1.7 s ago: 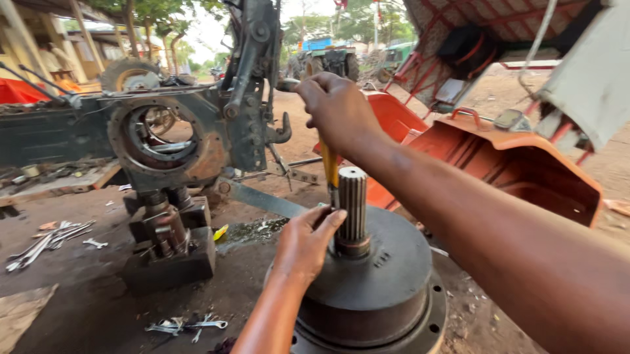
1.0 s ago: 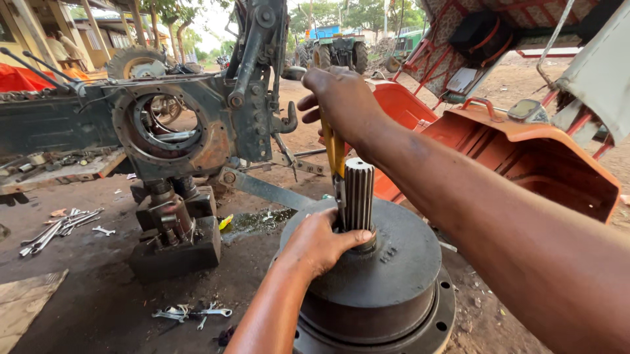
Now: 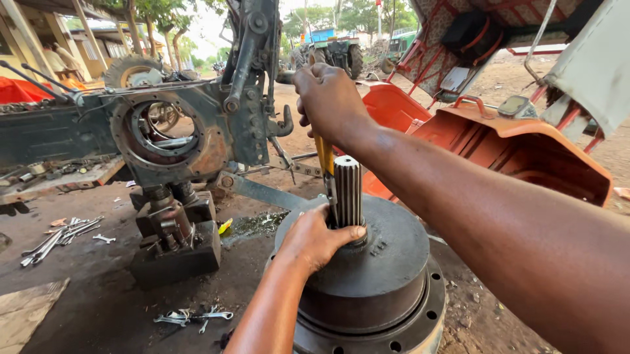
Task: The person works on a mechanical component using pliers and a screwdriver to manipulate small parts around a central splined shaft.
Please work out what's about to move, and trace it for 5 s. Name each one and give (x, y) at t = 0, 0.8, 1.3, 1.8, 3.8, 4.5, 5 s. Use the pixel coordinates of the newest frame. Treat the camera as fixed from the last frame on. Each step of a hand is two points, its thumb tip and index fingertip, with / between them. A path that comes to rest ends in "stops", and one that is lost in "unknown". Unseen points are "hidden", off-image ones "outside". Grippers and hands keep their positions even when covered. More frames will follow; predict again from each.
left hand: (362, 233)/(342, 213) (363, 235)/(345, 214) (364, 234)/(344, 209) (367, 231)/(349, 212) (365, 241)/(357, 217) (363, 239)/(344, 218) (367, 234)/(344, 210)
right hand: (299, 73)/(297, 88) (291, 73)/(291, 90) (287, 78)/(291, 79) (297, 97)/(295, 69) (321, 131)/(316, 129) (297, 84)/(297, 103) (280, 92)/(278, 99)

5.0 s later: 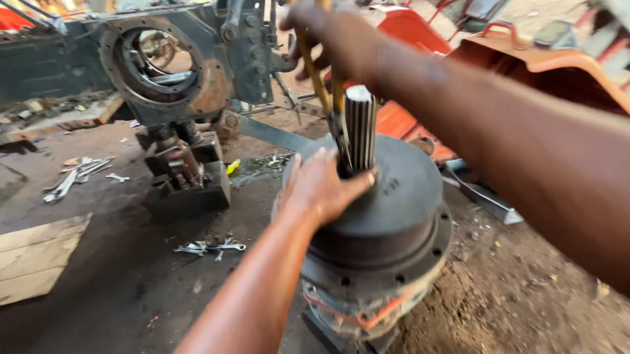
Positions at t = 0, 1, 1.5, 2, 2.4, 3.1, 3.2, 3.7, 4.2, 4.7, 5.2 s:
yellow-handled circlip pliers: (332, 96) (346, 148) (349, 130) (351, 115) (353, 103) (359, 105) (360, 104) (354, 105) stops
left hand: (375, 179)/(349, 159) (383, 215)/(350, 180) (379, 223)/(353, 184) (375, 192)/(367, 163) (374, 208)/(364, 179) (374, 205)/(360, 173) (373, 205)/(361, 175) (372, 201)/(365, 179) (374, 201)/(362, 174) stops
right hand: (292, 24)/(284, 36) (335, 84)/(314, 84) unknown

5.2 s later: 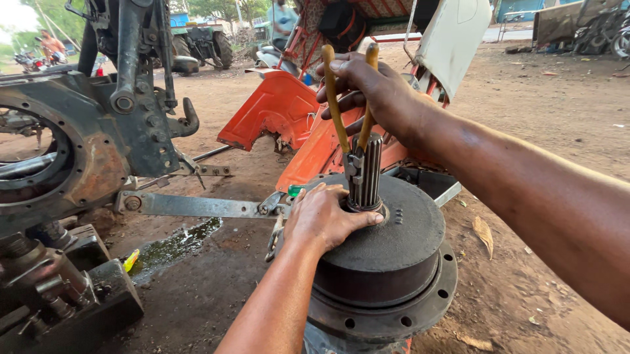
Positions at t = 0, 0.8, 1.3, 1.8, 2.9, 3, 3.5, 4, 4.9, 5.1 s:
yellow-handled circlip pliers: (352, 131) (343, 134) (342, 133) (351, 133) (347, 134) (347, 134) (360, 137) (390, 187) stops
left hand: (383, 225)/(352, 200) (385, 224)/(355, 201) (383, 225)/(354, 201) (385, 227)/(352, 200) (384, 224)/(348, 197) (384, 224)/(346, 195) (370, 197)/(349, 175) (359, 216)/(345, 204) (354, 217)/(342, 206) (363, 211)/(346, 206)
right hand: (339, 62)/(321, 72) (326, 72)/(314, 49) (319, 73)/(306, 49) (334, 66)/(323, 52) (329, 67)/(319, 57) (329, 66)/(320, 57) (343, 109)/(355, 84) (369, 181)/(396, 162) stops

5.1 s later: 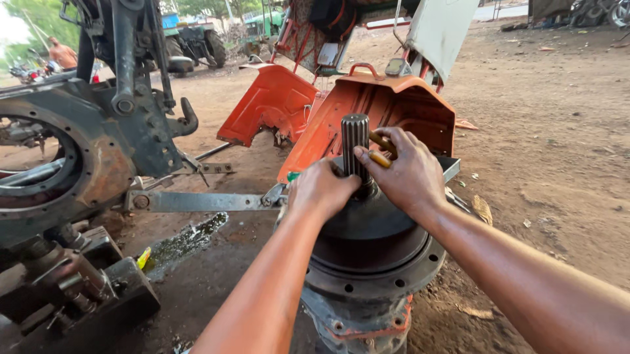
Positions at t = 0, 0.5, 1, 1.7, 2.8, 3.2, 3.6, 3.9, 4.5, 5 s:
yellow-handled circlip pliers: (377, 155) (376, 156) (376, 155) (407, 65) (344, 56) (342, 60) (338, 62) (337, 66) (337, 55) (342, 101)
left hand: (357, 183)/(342, 181) (356, 179)/(335, 184) (349, 181)/(334, 176) (375, 192)/(340, 172) (379, 191)/(343, 174) (376, 188)/(341, 172) (377, 188)/(342, 171) (378, 188)/(341, 171) (381, 180)/(338, 164) (363, 154)/(337, 152)
right hand: (357, 152)/(380, 135) (356, 153)/(381, 136) (356, 153)/(382, 135) outside (328, 3)/(309, 12) (318, 20)/(299, 25) (313, 19)/(292, 27) (312, 19)/(292, 28) (322, 24)/(292, 22) (320, 24)/(294, 15)

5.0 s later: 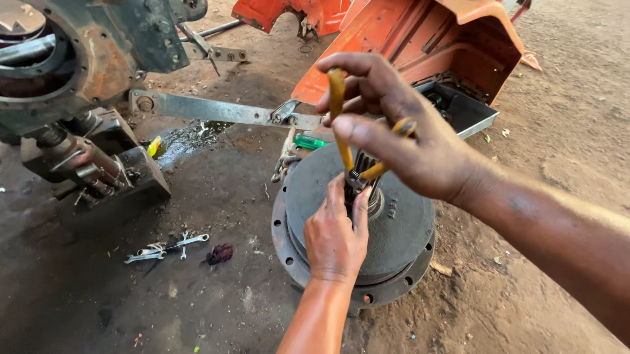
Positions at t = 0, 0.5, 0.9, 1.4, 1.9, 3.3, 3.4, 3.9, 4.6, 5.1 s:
yellow-handled circlip pliers: (358, 155) hidden hidden hidden (349, 129) (355, 144) (355, 142) (352, 144) (328, 148) (325, 154)
left hand: (367, 188)/(344, 171) (365, 189)/(342, 173) (375, 173)/(341, 141) (400, 143)/(361, 109) (389, 121)/(357, 117) (359, 199)/(340, 179) (359, 198)/(341, 177) (359, 200)/(341, 178) (354, 207)/(341, 180) (357, 199)/(339, 179)
right hand: (348, 126)/(326, 65) (277, 115)/(304, 67) (245, 146)/(276, 135) (278, 114)/(299, 123) (438, 92)/(412, 66) (337, 115)/(319, 72) (342, 112)/(323, 70) (341, 127)/(321, 74) (310, 152)/(276, 91) (295, 160)/(288, 109)

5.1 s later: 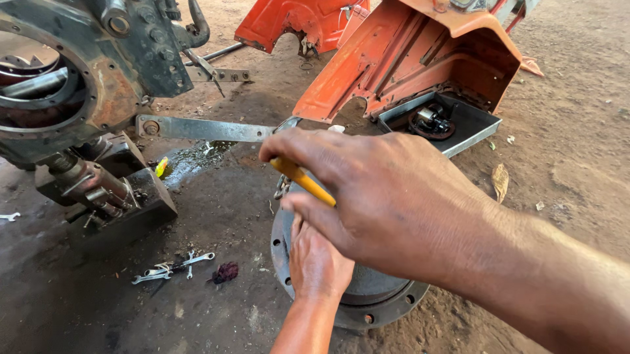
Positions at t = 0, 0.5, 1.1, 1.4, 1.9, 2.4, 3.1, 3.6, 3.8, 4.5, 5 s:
yellow-handled circlip pliers: (315, 189) (329, 178) (338, 181) (327, 176) (353, 176) (351, 178) (356, 177) (353, 176) (350, 177) (340, 184) (344, 188)
left hand: (356, 225)/(338, 204) (361, 227)/(342, 204) (362, 226)/(338, 203) (367, 234)/(342, 202) (368, 230)/(335, 201) (372, 234)/(338, 203) stops
right hand: (285, 197)/(278, 146) (295, 165)/(275, 129) (311, 151)/(301, 149) (290, 159)/(293, 164) (307, 155)/(320, 171) (318, 144)/(304, 128) (332, 128)/(309, 112) (328, 131)/(305, 113) (327, 131)/(304, 109) (318, 164)/(291, 108) (332, 165)/(300, 119)

